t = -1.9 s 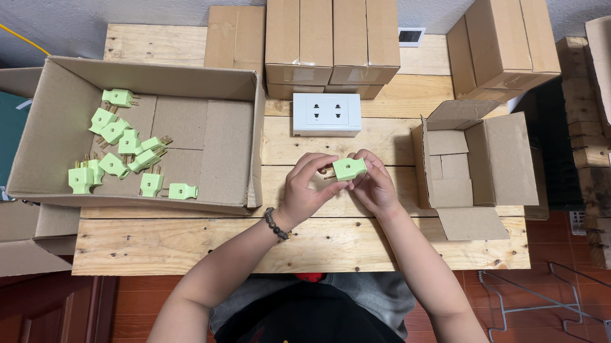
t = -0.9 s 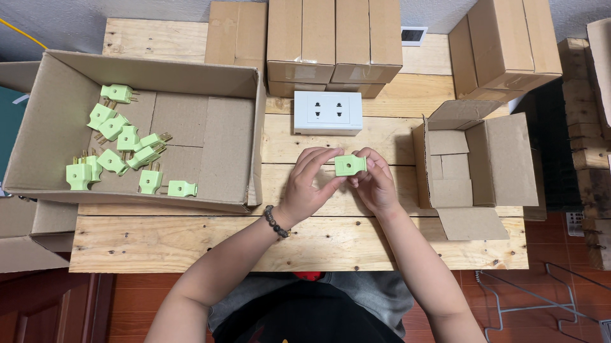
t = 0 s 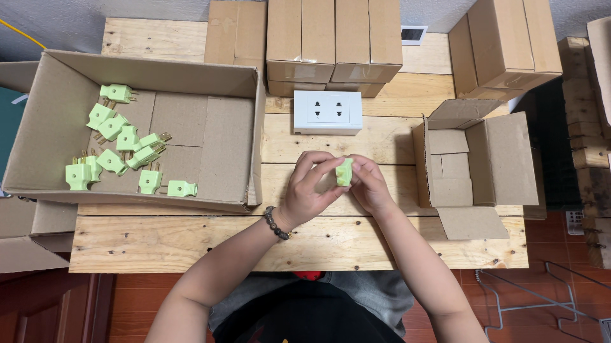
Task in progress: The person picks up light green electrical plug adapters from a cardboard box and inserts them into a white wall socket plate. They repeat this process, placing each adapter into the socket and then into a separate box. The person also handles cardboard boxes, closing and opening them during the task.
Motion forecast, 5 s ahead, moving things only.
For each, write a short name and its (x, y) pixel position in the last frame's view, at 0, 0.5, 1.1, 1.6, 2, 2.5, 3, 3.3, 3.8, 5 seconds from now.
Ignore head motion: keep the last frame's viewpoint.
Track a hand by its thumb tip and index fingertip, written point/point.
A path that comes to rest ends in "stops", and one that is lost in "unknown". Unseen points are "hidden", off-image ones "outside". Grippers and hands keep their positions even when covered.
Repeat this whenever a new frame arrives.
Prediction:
light green plug adapter: (345, 172) (348, 164) (333, 204) (341, 197) (321, 155) (329, 146) (339, 134) (344, 138) hidden (341, 146)
white socket plate box: (327, 111) (327, 111) (329, 115) (331, 151) (335, 154) (333, 153) (329, 157) stops
left hand: (347, 183)/(343, 157) (351, 184)/(341, 145) (339, 212)/(333, 179) (330, 210)/(333, 177) (312, 147)/(310, 148) (329, 142)/(329, 147) (342, 142)/(336, 119) (337, 147)/(350, 136) (345, 151)/(344, 153) (358, 155)/(340, 135)
right hand: (353, 162)/(342, 164) (360, 161)/(354, 157) (323, 140)/(339, 100) (342, 171)/(342, 143) (335, 175)/(346, 133) (330, 174)/(344, 133) stops

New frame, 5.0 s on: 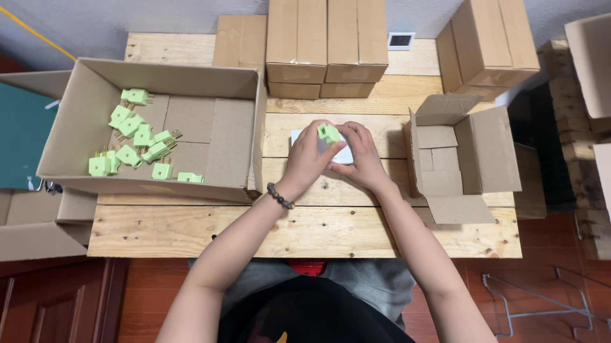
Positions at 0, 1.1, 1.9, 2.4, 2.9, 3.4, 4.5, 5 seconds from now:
light green plug adapter: (329, 134) (515, 127) (445, 130) stops
light green plug adapter: (135, 96) (135, 96) (135, 96) (135, 96) (135, 96) hidden (358, 189) (348, 161)
left hand: (346, 144)/(330, 127) (349, 168)/(337, 135) (350, 165)/(347, 141) (346, 160)/(347, 142) (346, 166)/(346, 157) (159, 95)/(151, 90) (351, 197)/(358, 172) (339, 172)/(340, 148)
right hand: (324, 168)/(336, 128) (498, 144)/(531, 120) (441, 140)/(454, 140) (440, 142)/(457, 139) (370, 158)/(372, 154) (310, 167)/(305, 150) (348, 161)/(342, 160) (367, 152)/(356, 153)

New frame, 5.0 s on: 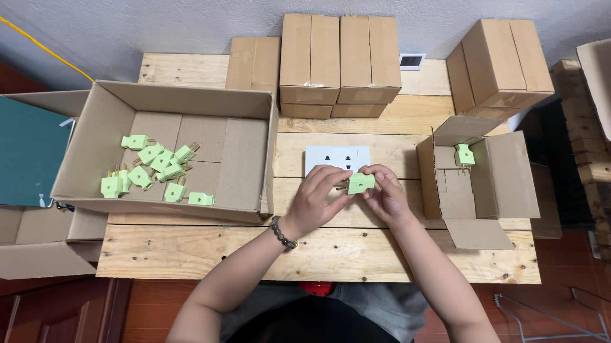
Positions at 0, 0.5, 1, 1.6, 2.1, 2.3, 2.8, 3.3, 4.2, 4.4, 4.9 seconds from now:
light green plug adapter: (360, 183) (358, 182) (360, 190) (356, 189) (355, 184) (353, 183) (351, 182) (346, 181) (354, 182) (354, 183) (349, 185)
left hand: (352, 195)/(353, 172) (348, 192)/(348, 170) (352, 203)/(351, 176) (352, 202)/(349, 176) (350, 195)/(348, 170) (343, 188)/(348, 181) (348, 194)/(342, 174) (339, 187)/(341, 165) (345, 191)/(345, 173) (348, 195)/(343, 168) (342, 188)/(348, 168)
right hand: (378, 172)/(367, 173) (377, 186)/(370, 176) (377, 185)/(365, 184) (379, 188)/(355, 185) (376, 184)/(356, 184) (373, 184)/(355, 180) (369, 185)/(361, 175) (362, 188)/(358, 173) (369, 183)/(358, 171) (373, 180)/(359, 177) (366, 190)/(361, 182)

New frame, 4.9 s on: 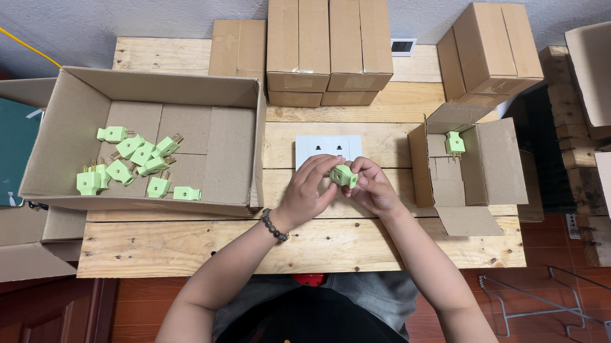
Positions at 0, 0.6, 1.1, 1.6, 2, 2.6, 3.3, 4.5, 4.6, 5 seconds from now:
left hand: (336, 180)/(343, 159) (345, 187)/(335, 154) (345, 186)/(334, 159) (343, 187)/(337, 165) (338, 186)/(341, 160) (337, 176)/(336, 158) (336, 175)/(337, 156) (347, 194)/(344, 168) (349, 195)/(345, 175) (345, 190)/(343, 164)
right hand: (360, 180)/(355, 173) (359, 169)/(348, 168) (355, 171)/(348, 167) (358, 183)/(364, 160) (350, 185)/(353, 163) (360, 181)/(359, 170) (358, 179)/(366, 159) (352, 189)/(356, 165) (355, 188)/(358, 169) (349, 185)/(352, 165)

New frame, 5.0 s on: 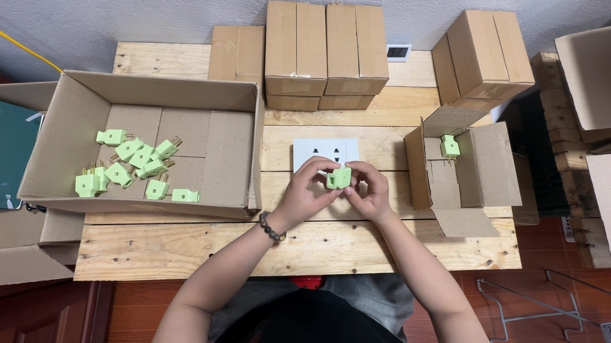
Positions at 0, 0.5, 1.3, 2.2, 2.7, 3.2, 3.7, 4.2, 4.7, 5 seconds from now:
light green plug adapter: (339, 178) (341, 176) (342, 171) (344, 163) (340, 149) (330, 140) (338, 153) (334, 146) (329, 138) (327, 133)
left hand: (341, 190)/(340, 164) (342, 187)/(340, 165) (339, 185)/(323, 146) (353, 163)/(337, 155) (333, 150)/(332, 145) (343, 133)/(336, 129) (332, 160)/(329, 147) (351, 157)/(351, 153) (340, 166)/(341, 148) (328, 143)/(336, 130)
right hand: (345, 185)/(348, 166) (340, 187)/(337, 164) (349, 180)/(348, 167) (330, 179)/(347, 138) (333, 169)/(345, 141) (330, 180)/(352, 137) (328, 180)/(350, 137) (330, 179)/(346, 144) (326, 175)/(343, 139) (328, 175)/(344, 139)

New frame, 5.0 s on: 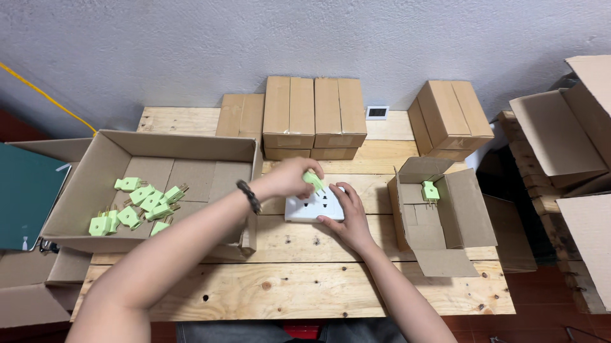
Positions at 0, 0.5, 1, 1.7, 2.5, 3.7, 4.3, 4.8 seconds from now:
light green plug adapter: (312, 180) hidden hidden (312, 177) hidden (319, 193) (363, 205) (440, 190)
left hand: (314, 189)/(320, 178) (299, 198)/(308, 200) (312, 197)/(319, 192) (315, 190)/(316, 175) (335, 196)/(338, 198) (331, 204)/(323, 179) (321, 203)/(324, 199) (329, 206)/(328, 204)
right hand: (316, 218)/(331, 186) (317, 217)/(331, 185) (316, 218)/(330, 186) (317, 218)/(331, 185) (322, 218)/(333, 190) (322, 215)/(340, 184) (362, 223)/(371, 208) (443, 203)/(448, 197)

